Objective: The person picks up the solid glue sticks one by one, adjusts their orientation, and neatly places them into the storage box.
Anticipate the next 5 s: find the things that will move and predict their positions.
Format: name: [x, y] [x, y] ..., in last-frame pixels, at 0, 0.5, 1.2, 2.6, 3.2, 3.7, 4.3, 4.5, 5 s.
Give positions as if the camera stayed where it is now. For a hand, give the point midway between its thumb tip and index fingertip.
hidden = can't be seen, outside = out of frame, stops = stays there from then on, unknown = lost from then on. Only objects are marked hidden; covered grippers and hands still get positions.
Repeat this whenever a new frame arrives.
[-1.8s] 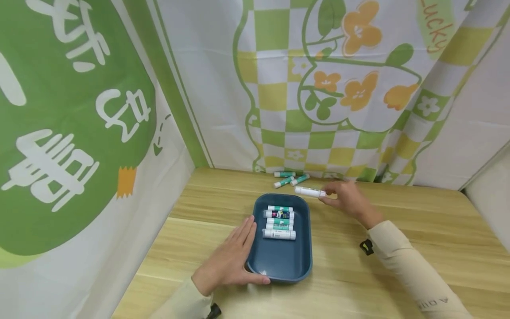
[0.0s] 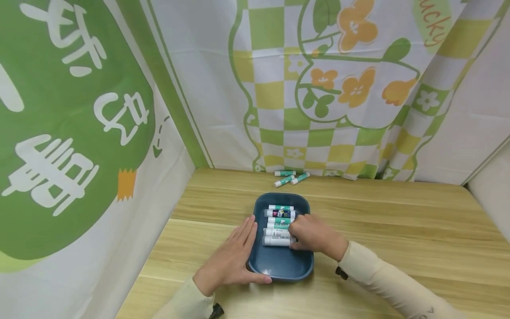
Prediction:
green and white glue stick: [300, 178] [300, 178] [300, 178] [300, 179] [303, 182] [307, 182] [303, 186] [299, 192] [291, 212]
right hand: [285, 241] [284, 240] [298, 187] [298, 178] [305, 184] [305, 183] [301, 190] [298, 196] [290, 215]

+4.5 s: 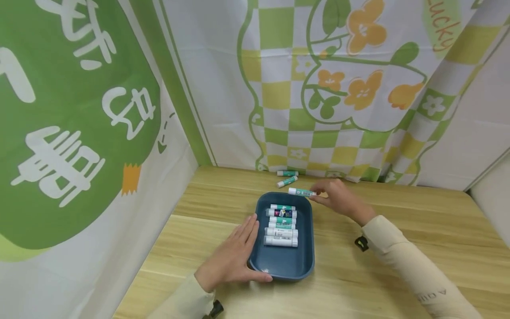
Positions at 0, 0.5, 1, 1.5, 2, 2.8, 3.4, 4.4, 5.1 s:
green and white glue stick: [302, 192] [293, 212] [283, 236] [280, 246] stops
right hand: [300, 196] [293, 215] [284, 237] [281, 246] [283, 248] [287, 209] [288, 183] stops

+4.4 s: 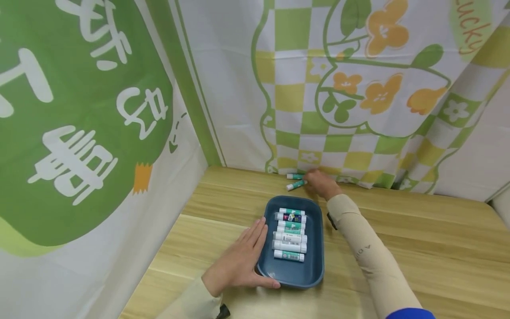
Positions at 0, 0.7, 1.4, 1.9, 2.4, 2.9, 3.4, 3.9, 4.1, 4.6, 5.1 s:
green and white glue stick: [296, 184] [296, 184] [301, 183] [306, 185] [303, 202] [297, 226] [288, 251] [287, 260] stops
right hand: [299, 186] [300, 187] [301, 185] [307, 189] [305, 204] [301, 228] [291, 250] [290, 260] [290, 261] [292, 262] [302, 216]

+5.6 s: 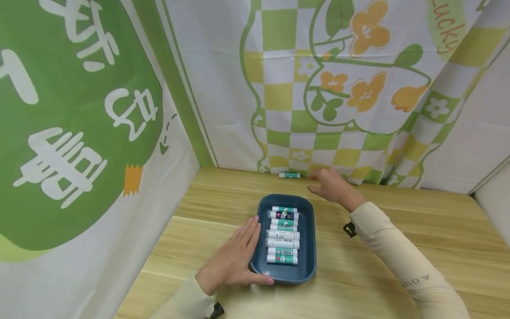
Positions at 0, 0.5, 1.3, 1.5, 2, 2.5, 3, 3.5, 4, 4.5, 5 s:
green and white glue stick: [289, 175] [289, 175] [290, 175] [290, 175] [289, 177] [290, 177] [294, 177] [294, 187] [290, 213] [285, 238] [280, 261]
right hand: [298, 182] [291, 179] [289, 178] [291, 180] [291, 182] [291, 179] [294, 180] [296, 190] [293, 214] [290, 237] [283, 259]

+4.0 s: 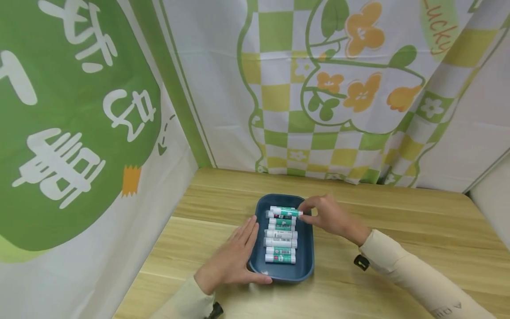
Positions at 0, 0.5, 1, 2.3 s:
green and white glue stick: [288, 212] [282, 237] [278, 260] [277, 266]
right hand: [290, 213] [287, 237] [281, 258] [282, 266]

